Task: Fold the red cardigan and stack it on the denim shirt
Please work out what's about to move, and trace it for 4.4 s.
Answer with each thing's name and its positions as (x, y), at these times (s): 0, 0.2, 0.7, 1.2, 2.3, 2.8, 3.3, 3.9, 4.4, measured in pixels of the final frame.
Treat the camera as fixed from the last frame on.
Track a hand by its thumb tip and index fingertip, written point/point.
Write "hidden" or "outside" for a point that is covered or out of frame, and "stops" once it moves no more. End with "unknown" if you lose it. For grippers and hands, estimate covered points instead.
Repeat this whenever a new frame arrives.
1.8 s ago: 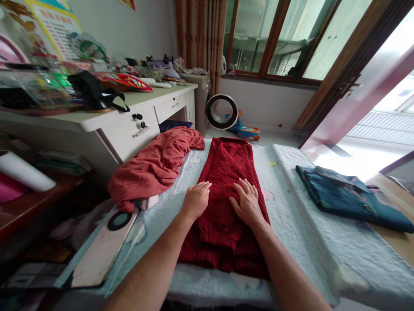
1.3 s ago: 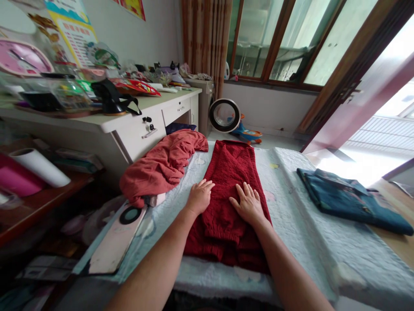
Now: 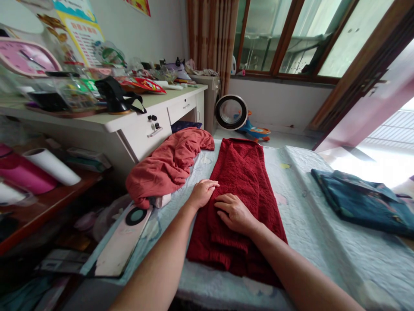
left hand: (213, 186)/(221, 186) (216, 187)/(221, 186) (214, 187)/(220, 187) (214, 188)/(219, 186) (214, 188)/(219, 186) (218, 190)/(223, 189) (217, 190)/(223, 184) (231, 182)/(231, 175) (233, 175)/(231, 167)
right hand: (219, 212)/(212, 208) (218, 217)/(211, 214) (216, 219)/(210, 203) (218, 222)/(206, 221) (220, 218)/(209, 220) (220, 217)/(214, 218) (220, 219)/(215, 221) stops

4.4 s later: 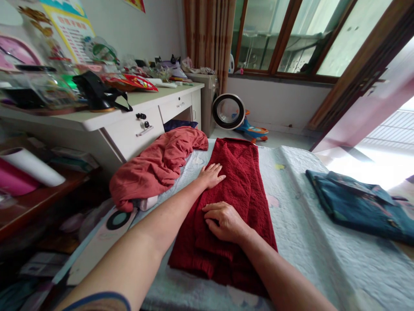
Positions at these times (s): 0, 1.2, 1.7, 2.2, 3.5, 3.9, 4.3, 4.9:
left hand: (225, 176)/(223, 167) (230, 176)/(228, 164) (229, 176)/(228, 166) (227, 176)/(228, 166) (233, 153)/(228, 146) (229, 149)/(226, 146) (235, 157)/(235, 151) (234, 169)/(233, 162)
right hand: (209, 221)/(203, 224) (232, 192)/(226, 192) (233, 175)/(230, 164) (231, 176)/(233, 165) (231, 176)/(235, 166) (231, 176)/(235, 166) (231, 176)/(235, 165) (233, 174)/(239, 166)

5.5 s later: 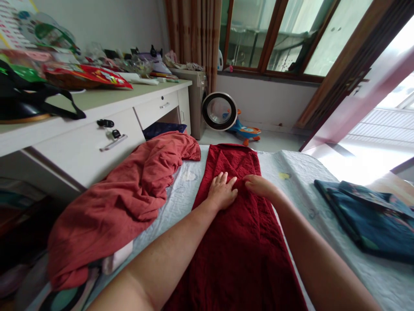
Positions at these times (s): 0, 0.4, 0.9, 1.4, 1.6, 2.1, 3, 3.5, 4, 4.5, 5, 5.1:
right hand: (245, 183)/(239, 180) (234, 178)/(229, 171) (235, 177)/(240, 166) (240, 175)/(240, 168) (240, 176)/(242, 168) (246, 171)/(244, 163) (239, 174)/(243, 167) (243, 173)/(250, 166) (242, 175)/(237, 170) (238, 172)/(240, 163) (240, 164)/(244, 157) (240, 164)/(244, 157)

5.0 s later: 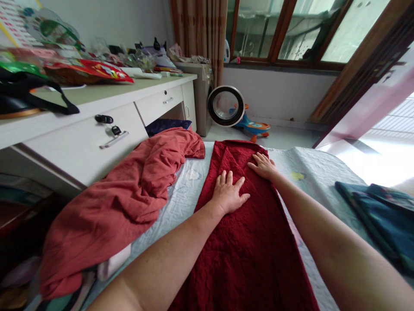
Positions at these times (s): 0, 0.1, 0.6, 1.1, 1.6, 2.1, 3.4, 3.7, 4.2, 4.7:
right hand: (248, 163)/(252, 155) (248, 162)/(252, 154) (251, 163)/(247, 155) (245, 183)/(239, 172) (242, 186)/(238, 169) (238, 188)/(238, 174) (238, 189)/(238, 175) (237, 189)/(238, 175) (237, 189)/(238, 175) (238, 188)/(242, 175)

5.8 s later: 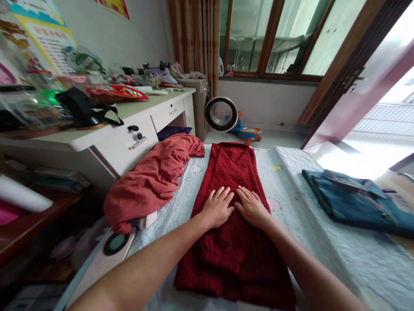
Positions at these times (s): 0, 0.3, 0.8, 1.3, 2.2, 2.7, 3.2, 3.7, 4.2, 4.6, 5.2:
left hand: (235, 206)/(235, 193) (236, 209)/(235, 194) (235, 209)/(235, 194) (234, 208)/(235, 194) (234, 232)/(236, 214) (233, 231)/(236, 214) (230, 243)/(239, 238) (232, 249)/(237, 245) (232, 268)/(234, 265) (229, 305)/(236, 265) (231, 277)/(235, 263)
right hand: (236, 203)/(235, 189) (235, 204)/(238, 190) (243, 204)/(247, 190) (235, 227)/(236, 207) (239, 229)/(239, 209) (239, 244)/(236, 224) (250, 252)/(237, 225) (248, 258)/(236, 256) (255, 269)/(243, 263) outside/(237, 266) (243, 286)/(235, 260)

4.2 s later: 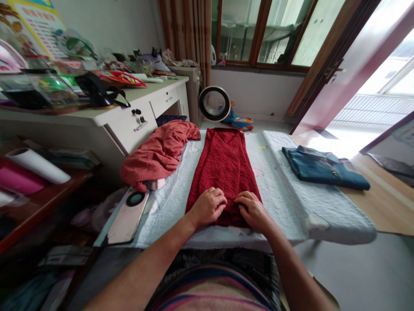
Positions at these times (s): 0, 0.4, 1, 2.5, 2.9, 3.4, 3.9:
left hand: (225, 207)/(226, 206) (223, 229)/(228, 207) (224, 212)/(227, 205) (222, 215)/(226, 210) (224, 217)/(228, 214) (223, 213)/(227, 211) (228, 185)/(232, 185)
right hand: (241, 206)/(233, 205) (234, 232)/(229, 207) (233, 219)/(227, 204) (230, 208)/(229, 203) (230, 209)/(227, 203) (226, 218)/(224, 205) (229, 215)/(225, 207)

